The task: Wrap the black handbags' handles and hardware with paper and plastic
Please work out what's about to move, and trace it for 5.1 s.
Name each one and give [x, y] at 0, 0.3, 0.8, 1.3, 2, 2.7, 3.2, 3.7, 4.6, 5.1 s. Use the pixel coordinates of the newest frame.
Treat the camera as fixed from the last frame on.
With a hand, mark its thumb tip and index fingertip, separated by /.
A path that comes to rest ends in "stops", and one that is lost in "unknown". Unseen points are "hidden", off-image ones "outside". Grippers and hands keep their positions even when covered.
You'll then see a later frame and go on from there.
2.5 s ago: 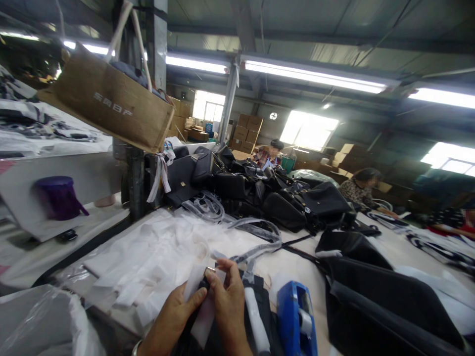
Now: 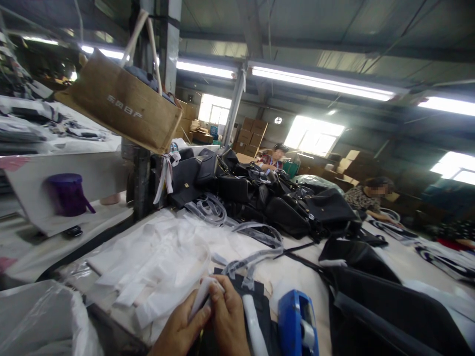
black handbag with gold zipper: [239, 321] [239, 324] [244, 327] [238, 328] [234, 334] [232, 335] [241, 349] [246, 352] outside [243, 351]
white wrapping paper strip: [202, 295] [201, 296] [205, 301] [204, 300] [211, 296] [222, 294] [214, 312] [215, 307] [212, 310] [210, 309]
left hand: [211, 304]/[215, 289] [212, 305]/[220, 296] [212, 309]/[217, 297] [213, 300]/[217, 290] [220, 294]/[220, 290] [214, 318]/[226, 297] [222, 306]/[221, 292] [224, 306]/[216, 298] stops
right hand: [214, 285]/[206, 289] [213, 290]/[208, 284] [220, 290]/[209, 297] [220, 288]/[213, 292] [225, 291]/[221, 284] [231, 291]/[226, 290] [231, 301]/[226, 291] outside outside outside

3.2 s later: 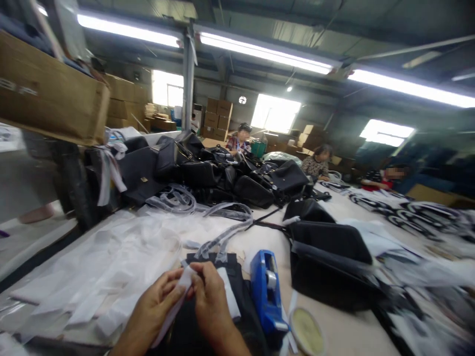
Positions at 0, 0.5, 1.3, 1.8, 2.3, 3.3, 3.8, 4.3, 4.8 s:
black handbag with gold zipper: [208, 311] [215, 312] [214, 320] [212, 312] [197, 305] [199, 291] [202, 288] [206, 286] [200, 304]
white wrapping paper strip: [180, 292] [182, 287] [179, 290] [177, 290] [180, 291] [157, 293] [159, 294] [160, 295] [152, 301]
left hand: [187, 284]/[188, 273] [189, 283]/[186, 279] [189, 282]/[185, 277] [187, 281]/[187, 277] [189, 282]/[191, 285] [164, 279]/[177, 281] unknown
right hand: [195, 277]/[190, 270] [285, 293]/[283, 299] [290, 324]/[288, 335] [285, 336]/[288, 353] [213, 307]/[206, 312] [175, 277]/[175, 277] unknown

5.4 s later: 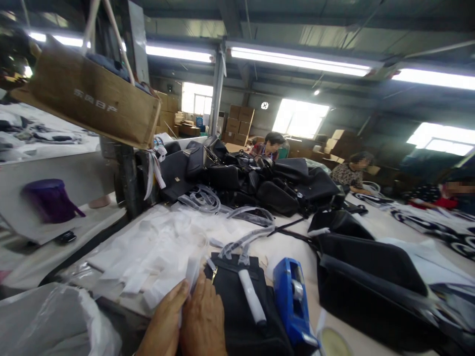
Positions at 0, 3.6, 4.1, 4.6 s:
white wrapping paper strip: [190, 280] hidden hidden [200, 287]
right hand: [195, 303]/[198, 275] [320, 326]/[317, 338] [317, 355]/outside [223, 309]/[215, 314]

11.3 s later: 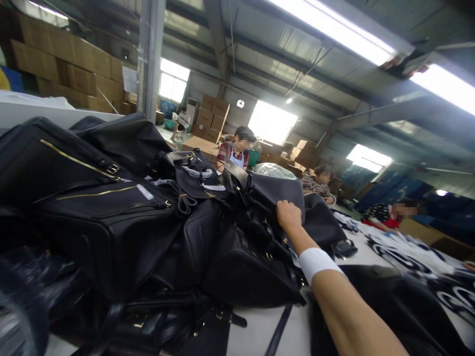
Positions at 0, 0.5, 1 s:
black handbag with long strap: [275, 196] [280, 207] hidden
right hand: [278, 208]/[278, 208] [298, 197]/[303, 203] unknown

